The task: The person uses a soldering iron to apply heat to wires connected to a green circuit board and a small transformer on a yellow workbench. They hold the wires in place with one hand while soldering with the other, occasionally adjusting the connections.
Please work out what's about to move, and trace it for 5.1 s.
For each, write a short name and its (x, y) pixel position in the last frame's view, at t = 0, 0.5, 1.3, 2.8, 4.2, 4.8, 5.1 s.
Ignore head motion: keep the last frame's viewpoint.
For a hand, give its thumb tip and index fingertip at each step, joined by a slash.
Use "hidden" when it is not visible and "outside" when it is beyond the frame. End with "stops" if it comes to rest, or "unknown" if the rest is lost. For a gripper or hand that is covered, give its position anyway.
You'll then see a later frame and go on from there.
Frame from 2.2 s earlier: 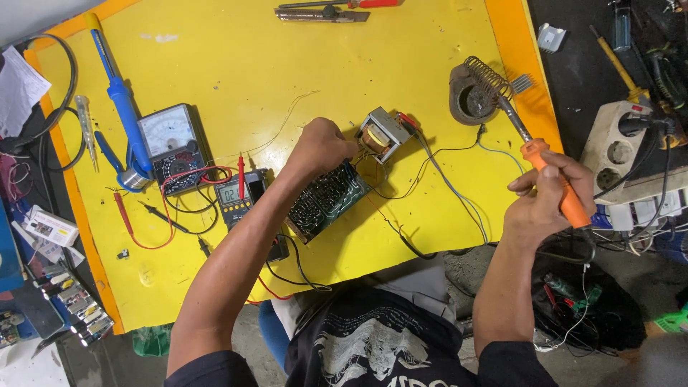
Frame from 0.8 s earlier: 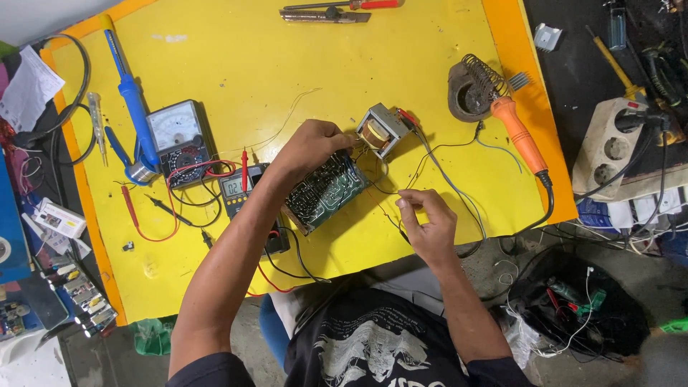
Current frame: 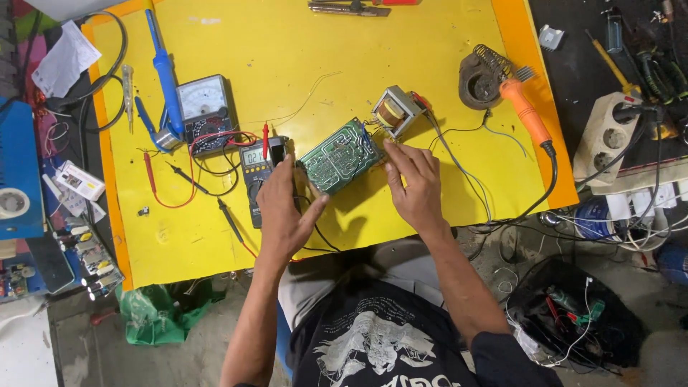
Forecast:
left hand: (328, 200)/(289, 156) (334, 197)/(284, 153) (400, 248)/(399, 228) (393, 222)/(398, 219) (394, 190)/(396, 191) (394, 191)/(394, 189) (392, 186)/(394, 180)
right hand: (389, 163)/(383, 144) (387, 229)/(380, 218) (438, 229)/(437, 219) (352, 187)/(348, 184) (402, 180)/(399, 177) stops

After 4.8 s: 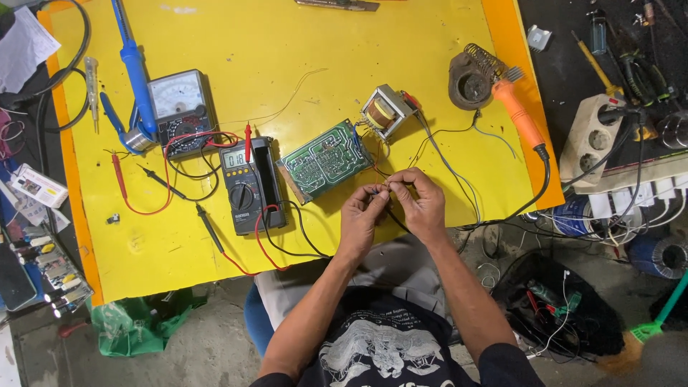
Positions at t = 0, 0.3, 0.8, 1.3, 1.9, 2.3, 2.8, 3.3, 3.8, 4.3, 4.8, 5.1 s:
right hand: (395, 180)/(392, 179) (396, 179)/(389, 179) (395, 183)/(388, 180) (395, 184)/(390, 181) (396, 182)/(392, 179) (399, 179)/(396, 177) (402, 176)/(399, 177) (399, 180)/(398, 183) (401, 265)/(396, 260) (432, 229)/(438, 220) (424, 241)/(429, 226) (424, 243)/(426, 250)

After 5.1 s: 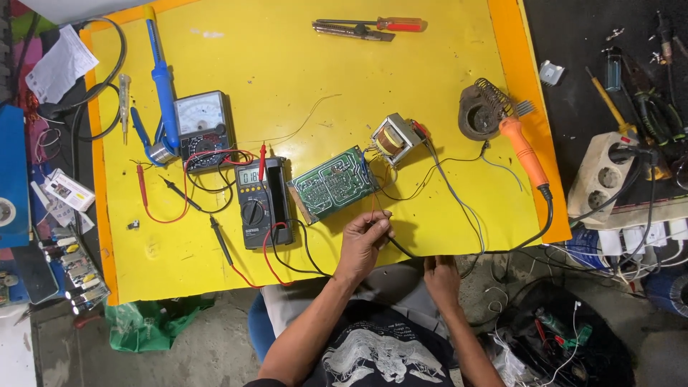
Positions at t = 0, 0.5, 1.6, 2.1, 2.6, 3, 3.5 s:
black power plug: hidden hidden hidden hidden (681, 173) (651, 197) (620, 183)
right hand: (427, 269)/(429, 276) (429, 266)/(430, 267) (450, 281)/(450, 275) (670, 175)/outside (686, 175)/outside (646, 198)/(660, 191) (624, 187)/(635, 180)

